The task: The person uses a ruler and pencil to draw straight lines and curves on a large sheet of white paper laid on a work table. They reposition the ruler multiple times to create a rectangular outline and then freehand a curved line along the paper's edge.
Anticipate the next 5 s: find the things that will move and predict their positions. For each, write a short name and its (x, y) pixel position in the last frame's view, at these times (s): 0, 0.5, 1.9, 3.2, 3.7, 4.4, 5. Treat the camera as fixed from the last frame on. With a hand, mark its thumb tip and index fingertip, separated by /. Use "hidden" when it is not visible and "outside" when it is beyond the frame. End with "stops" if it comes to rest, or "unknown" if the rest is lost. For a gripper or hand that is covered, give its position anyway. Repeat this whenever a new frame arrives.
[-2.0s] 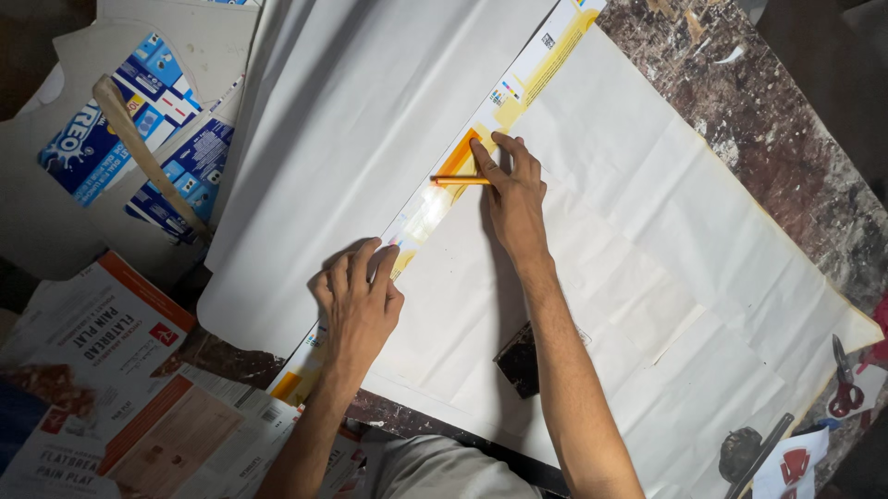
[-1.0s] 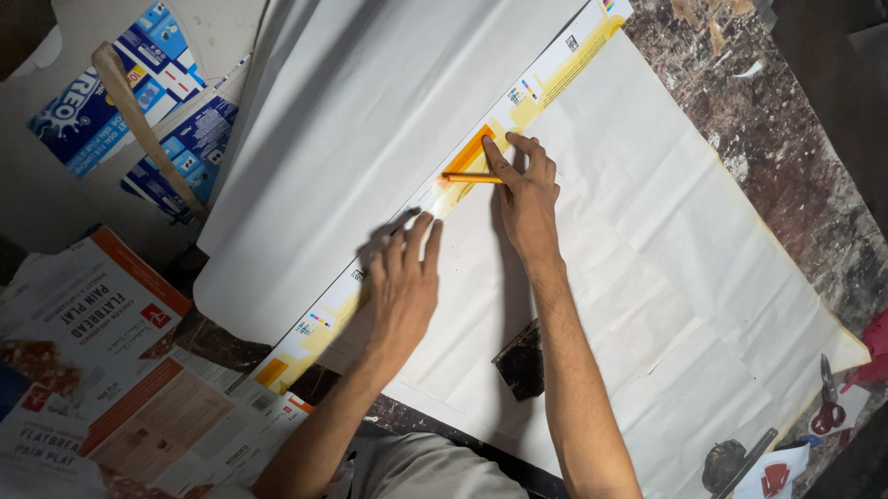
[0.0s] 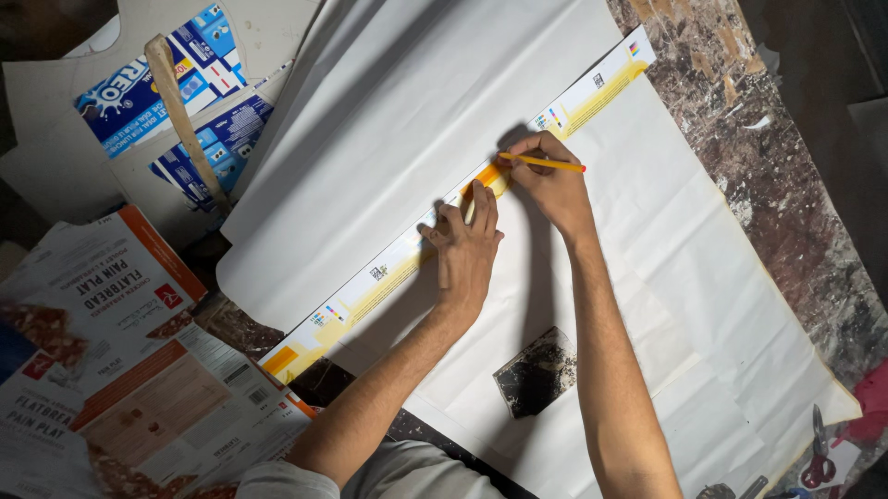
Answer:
long white and yellow cardboard ruler strip: (459, 204) (466, 207) (469, 211) (464, 225) (464, 224) (466, 223) (461, 231)
yellow-orange pencil: (544, 162) (537, 164) (555, 173) (502, 220) (501, 220) (504, 224) (511, 223)
left hand: (499, 239)/(481, 191) (502, 243)/(487, 195) (493, 247)/(482, 205) (433, 301)/(422, 272) (432, 300)/(420, 269) (432, 301)/(421, 270) (426, 307)/(414, 276)
right hand: (517, 163)/(515, 153) (510, 172)/(508, 163) (533, 173)/(531, 164) (494, 205)/(494, 189) (490, 203)/(491, 189) (492, 204)/(493, 190) (499, 201)/(502, 187)

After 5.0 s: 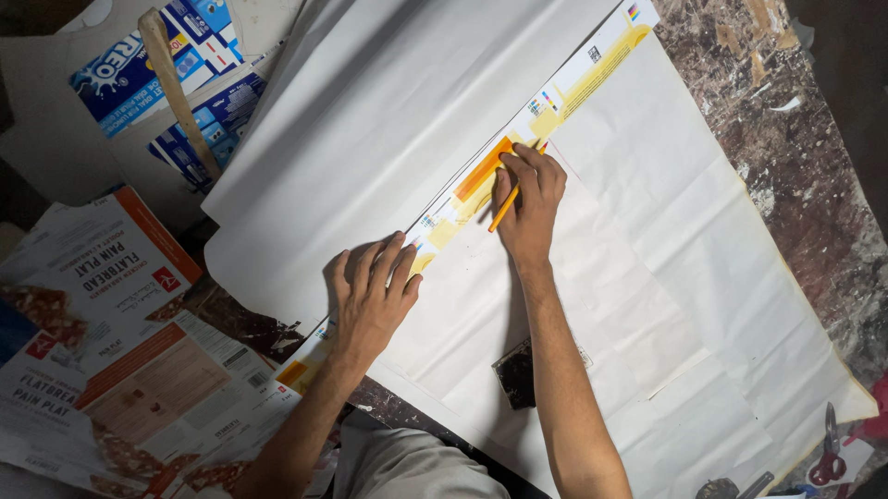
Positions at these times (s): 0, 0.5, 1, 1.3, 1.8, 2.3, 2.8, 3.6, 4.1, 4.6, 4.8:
yellow-orange pencil: (511, 198) (503, 192) (500, 196) (499, 197) (497, 196) (503, 191) (508, 189) (530, 121) (509, 126) (492, 154) (497, 156)
left hand: (419, 283)/(408, 251) (411, 287)/(396, 255) (402, 287)/(388, 254) (401, 286)/(388, 255) (468, 258)/(459, 212) (451, 244)/(461, 187) (449, 247)/(463, 190) (445, 248)/(462, 188) (444, 247)/(458, 193) (447, 253)/(455, 214) (448, 256)/(452, 214)
right hand: (499, 174)/(503, 159) (487, 172)/(494, 153) (475, 178)/(486, 155) (475, 180)/(486, 156) (475, 177)/(484, 155) (485, 171)/(486, 151) (486, 173)/(487, 153) (503, 136)/(499, 122) (485, 139)/(486, 129) (468, 166)/(465, 153) (468, 171)/(465, 158)

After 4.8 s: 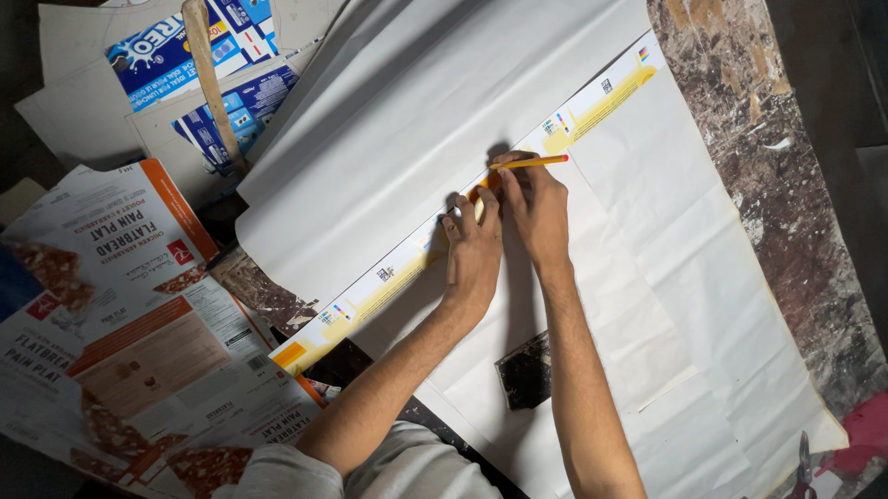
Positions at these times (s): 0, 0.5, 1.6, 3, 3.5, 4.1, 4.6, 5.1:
long white and yellow cardboard ruler strip: (472, 198) (473, 199) (467, 218) (462, 227) (458, 233) stops
yellow-orange pencil: (530, 162) (519, 177) (509, 238) (452, 262) (448, 259) (450, 260) (454, 257) (458, 258)
left hand: (468, 250)/(477, 212) (478, 254)/(474, 220) (454, 316)/(464, 285) (437, 363)/(430, 324) stops
right hand: (503, 172)/(501, 161) (494, 185)/(490, 173) (495, 226)/(494, 214) (438, 258)/(483, 220) (436, 266)/(476, 224) stops

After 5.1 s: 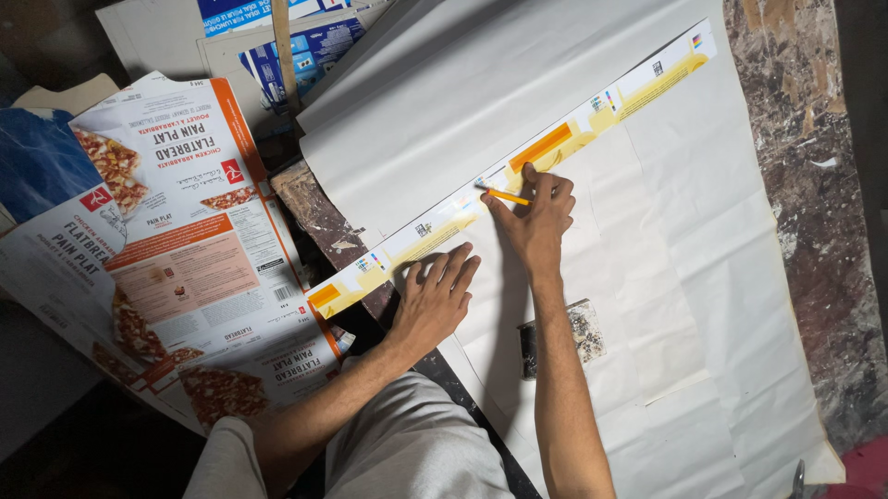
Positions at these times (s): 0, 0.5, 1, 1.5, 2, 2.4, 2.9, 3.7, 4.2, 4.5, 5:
yellow-orange pencil: (508, 195) (508, 197) (507, 194) (507, 195) (507, 195) (507, 195) (509, 196) (509, 195) (509, 194) (508, 193) (552, 178)
left hand: (468, 298)/(472, 258) (440, 290)/(454, 259) (399, 278)/(398, 250) (399, 279)/(399, 252) (393, 281)/(393, 255) (395, 289)/(398, 262) (393, 287)/(396, 260) (396, 282)/(397, 258) (407, 275)/(400, 254) (464, 262)/(474, 216) (497, 247)/(480, 196)
right hand: (483, 202)/(528, 171) (483, 204)/(529, 173) (482, 202)/(529, 171) (483, 202)/(530, 169) (480, 202)/(527, 171) (481, 203)/(528, 171) (482, 203)/(529, 172) (483, 201)/(530, 172) (482, 199)/(529, 170) (482, 198)/(529, 170) (548, 170)/(544, 155)

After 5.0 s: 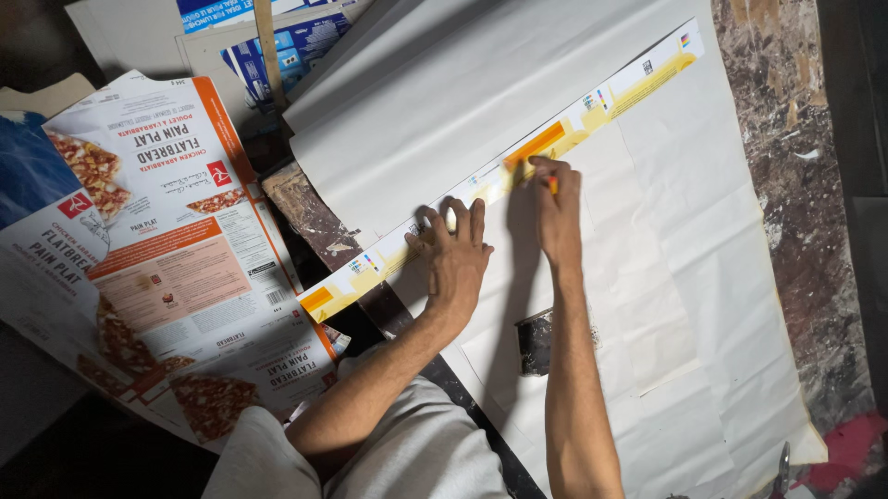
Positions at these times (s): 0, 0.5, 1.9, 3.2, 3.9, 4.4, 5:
long white and yellow cardboard ruler strip: (505, 171) (499, 169) (479, 186) (471, 192) (464, 196) (449, 205) (491, 189)
yellow-orange pencil: (547, 180) (560, 158) (411, 249) (412, 262) (408, 268) (386, 284) (552, 394)
left hand: (492, 251)/(474, 200) (500, 242)/(477, 188) (508, 247)/(483, 202) (504, 258)/(486, 210) (497, 256)/(469, 209) (490, 255)/(457, 208) (430, 251)/(465, 204)
right hand: (543, 172)/(537, 157) (535, 153)/(541, 149) (398, 253)/(408, 227) (395, 255)/(403, 236) (399, 270)/(406, 256) (374, 285)/(386, 264) (540, 362)/(527, 352)

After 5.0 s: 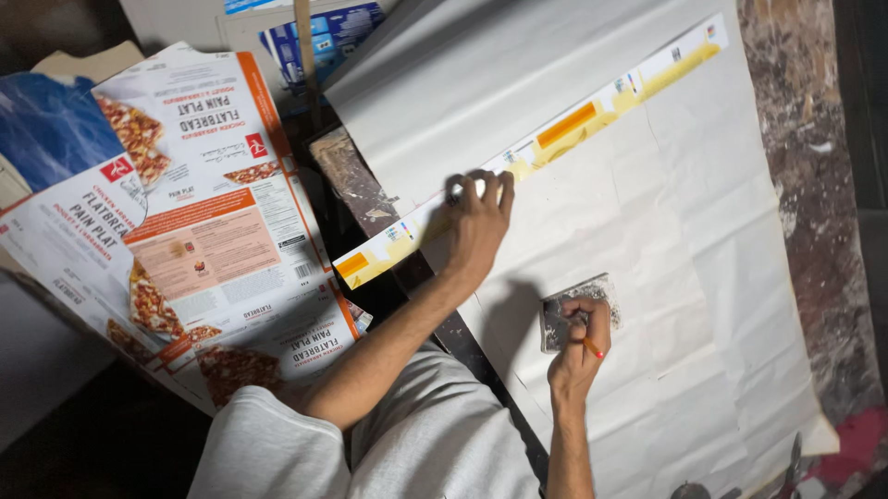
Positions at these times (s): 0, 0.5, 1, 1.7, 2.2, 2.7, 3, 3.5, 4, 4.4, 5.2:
long white and yellow cardboard ruler strip: (537, 150) (558, 166) (409, 200) (758, 392) (674, 396) (658, 379) (657, 366) stops
yellow-orange pencil: (592, 348) (586, 467) (569, 450) (676, 458) (619, 411) (656, 389) (575, 236) (503, 186) (503, 186) (507, 183) (518, 179)
left hand: (464, 221)/(501, 174) (402, 270)/(365, 233) (359, 233)/(332, 197) (557, 364)/(571, 323) (487, 249)/(500, 208) (484, 245)/(492, 200) (465, 238)/(468, 193) (460, 234)/(455, 200) (460, 233)/(456, 204) (460, 233)/(458, 201) (459, 233)/(464, 197)
right hand: (581, 317)/(566, 310) (581, 448)/(572, 438) (561, 432)/(551, 422) (666, 435)/(675, 416) (601, 389)/(613, 388) (643, 382)/(636, 369) (567, 224)/(543, 227) (470, 182)/(475, 173) (472, 178)/(475, 170) (476, 176)/(478, 169) (489, 173)/(489, 164)

